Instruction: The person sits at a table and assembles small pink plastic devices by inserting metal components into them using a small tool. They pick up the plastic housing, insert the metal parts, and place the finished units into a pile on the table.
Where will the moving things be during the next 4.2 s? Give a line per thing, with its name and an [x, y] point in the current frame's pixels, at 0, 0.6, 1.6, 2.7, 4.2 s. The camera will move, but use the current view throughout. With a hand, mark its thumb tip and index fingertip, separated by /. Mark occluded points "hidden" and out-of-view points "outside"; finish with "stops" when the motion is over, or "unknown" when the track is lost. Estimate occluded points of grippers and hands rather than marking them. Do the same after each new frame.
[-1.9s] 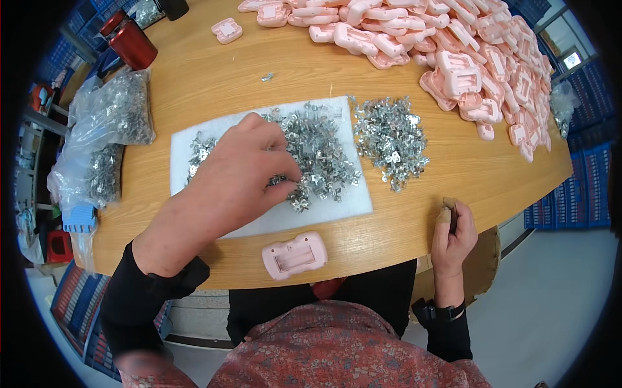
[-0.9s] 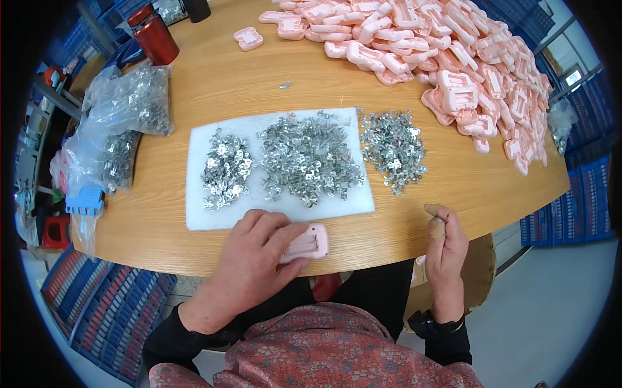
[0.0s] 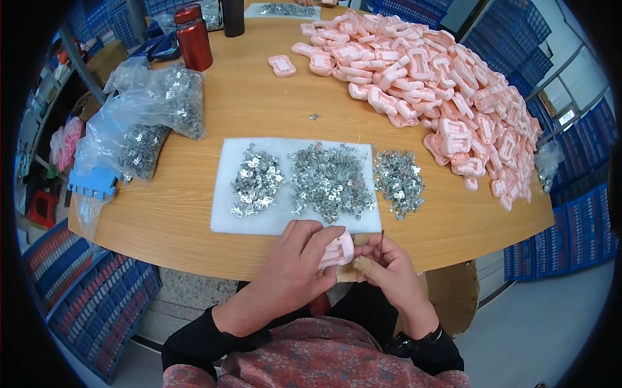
pink plastic housing: [328, 252] [322, 264] [301, 262] stops
small thin metal screwdriver: [381, 246] [373, 239] [332, 138] [342, 143] [295, 158]
left hand: [330, 267]/[341, 232] [313, 227]/[330, 225] [306, 255]/[327, 240] stops
right hand: [358, 260]/[356, 244] [350, 256]/[338, 244] [329, 152]/[334, 148] [331, 162]/[342, 164] [306, 165]/[306, 158]

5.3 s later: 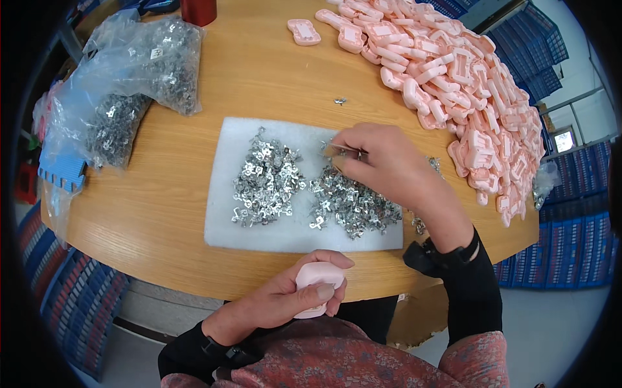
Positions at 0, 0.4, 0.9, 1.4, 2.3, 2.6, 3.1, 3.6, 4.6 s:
pink plastic housing: [317, 289] [316, 288] [313, 288] [309, 273] [308, 281] stops
small thin metal screwdriver: [347, 149] [335, 167] [395, 191] [392, 256] [391, 233] [423, 234] [423, 220] [412, 197] [438, 195]
left hand: [331, 289]/[348, 265] [329, 284]/[349, 261] [325, 280]/[344, 259] [328, 269]/[333, 237] [320, 279]/[330, 247] stops
right hand: [345, 166]/[338, 150] [331, 184]/[326, 172] [381, 212]/[374, 204] [391, 260]/[386, 250] [384, 237]/[387, 222] [412, 239]/[417, 214] [413, 218]/[415, 207] [399, 198]/[398, 194] [419, 202]/[414, 200]

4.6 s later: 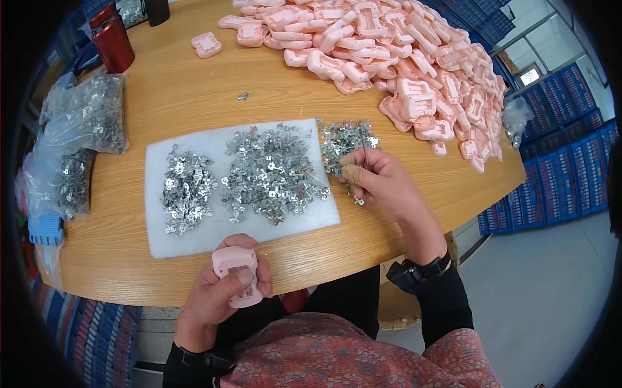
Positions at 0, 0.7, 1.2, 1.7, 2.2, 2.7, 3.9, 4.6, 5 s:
pink plastic housing: [237, 275] [237, 276] [241, 243] [277, 184] [252, 183] [285, 235] [286, 272] stops
small thin metal screwdriver: [365, 157] [348, 167] [348, 171] [340, 187] [369, 178] [353, 233] [308, 259] [297, 266] [291, 267]
small metal battery contact: hidden hidden hidden [316, 176] [337, 180] [319, 229] [291, 258] [287, 257] [284, 259]
left hand: [246, 274]/[253, 241] [246, 274]/[253, 241] [267, 243]/[256, 206] [295, 190]/[293, 159] [282, 181]/[271, 146] [312, 236]/[303, 198] [263, 230]/[307, 232] [264, 225]/[307, 233] [264, 227]/[305, 243]
right hand: [345, 171]/[341, 170] [331, 176]/[327, 162] [326, 185]/[323, 169] [326, 194]/[327, 175] [343, 189]/[342, 173] [334, 239]/[335, 221] [306, 267]/[305, 256] [301, 265]/[301, 256] [303, 262]/[292, 249]

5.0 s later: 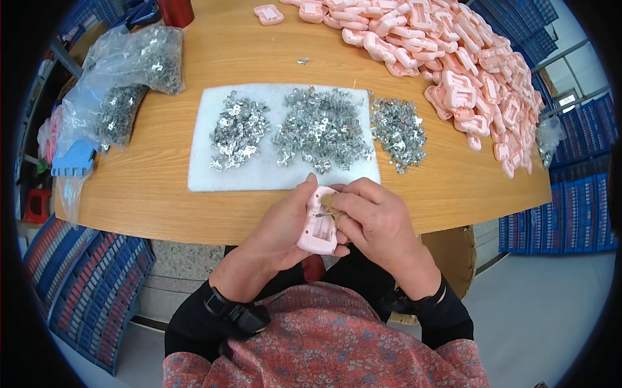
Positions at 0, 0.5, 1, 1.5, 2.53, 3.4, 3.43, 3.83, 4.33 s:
pink plastic housing: [321, 220] [323, 223] [325, 227] [323, 225] [320, 217] [331, 228] [332, 230] [306, 219] [299, 228]
small thin metal screwdriver: [330, 214] [347, 204] [357, 204] [342, 222] [344, 223] [375, 190] [374, 191] [389, 202] [364, 193]
small metal battery contact: [326, 206] [330, 202] [334, 207] hidden hidden [338, 206] [339, 207] hidden hidden
left hand: [309, 177]/[345, 198] [314, 177]/[350, 193] [318, 180]/[351, 206] [311, 178]/[351, 199] [306, 174]/[344, 186] [321, 198]/[334, 181] [322, 202]/[330, 177] [314, 202]/[332, 190] [297, 205]/[331, 197]
right hand: [343, 212]/[336, 195] [344, 217]/[344, 199] [350, 216]/[349, 201] [356, 220]/[341, 205] [337, 226]/[332, 200] [343, 203]/[339, 202] [344, 202]/[339, 202] [355, 207]/[347, 197] [328, 208]/[335, 204]

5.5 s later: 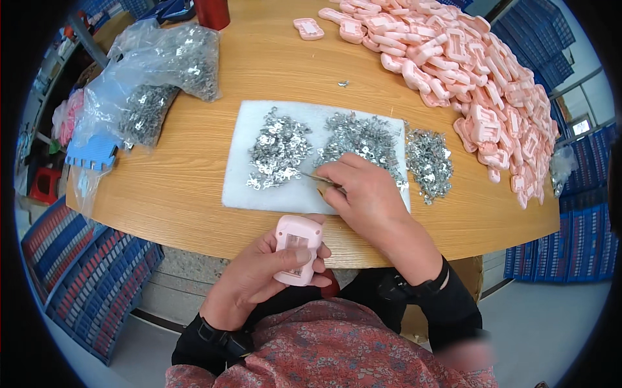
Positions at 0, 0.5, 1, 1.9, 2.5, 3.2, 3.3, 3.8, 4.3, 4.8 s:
pink plastic housing: [296, 250] [273, 251] [275, 248] [282, 220] [284, 216] [314, 239] [315, 239] [315, 238] [329, 252] [320, 256]
small thin metal screwdriver: [326, 181] [304, 184] [294, 179] [331, 213] [357, 203] [333, 223] [323, 235] [334, 253] [385, 217] [399, 227]
left hand: [303, 246]/[316, 221] [282, 249]/[299, 223] [286, 247]/[300, 221] [306, 221]/[305, 196] [307, 217]/[305, 189] [294, 206]/[333, 208] [296, 206]/[334, 209] [297, 204]/[332, 204] [318, 232]/[325, 201] [324, 237]/[337, 223]
right hand: [327, 189]/[324, 176] [308, 191]/[312, 187] [305, 189]/[306, 181] [328, 232]/[328, 213] [329, 217]/[331, 209] [338, 230]/[332, 219] [337, 232]/[328, 220] [343, 247]/[326, 225] [351, 230]/[341, 226] [358, 235]/[350, 222]

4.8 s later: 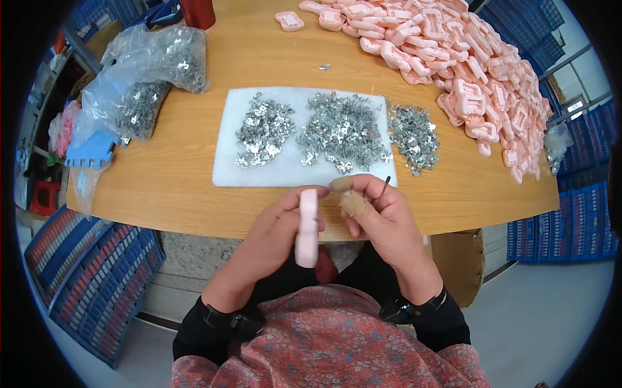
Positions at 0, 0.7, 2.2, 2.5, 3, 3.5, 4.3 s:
pink plastic housing: [308, 228] [293, 229] hidden hidden hidden hidden hidden
pink plastic housing: [395, 56] [395, 56] [393, 57] [384, 56] [407, 131] [388, 172] [371, 225]
small thin metal screwdriver: [382, 192] [370, 194] [465, 222] [460, 214] [442, 167] [438, 195] [438, 187]
left hand: [309, 208]/[323, 195] [292, 198]/[327, 212] [380, 62]/[386, 52] [372, 62]/[382, 54] [376, 150]/[420, 117] [373, 187]/[359, 136] [382, 215]/[385, 201]
right hand: [341, 201]/[333, 191] [339, 206]/[332, 198] [457, 215]/[461, 207] [449, 207]/[453, 199] [424, 169]/[422, 147] [414, 191]/[403, 181] [424, 191]/[428, 177]

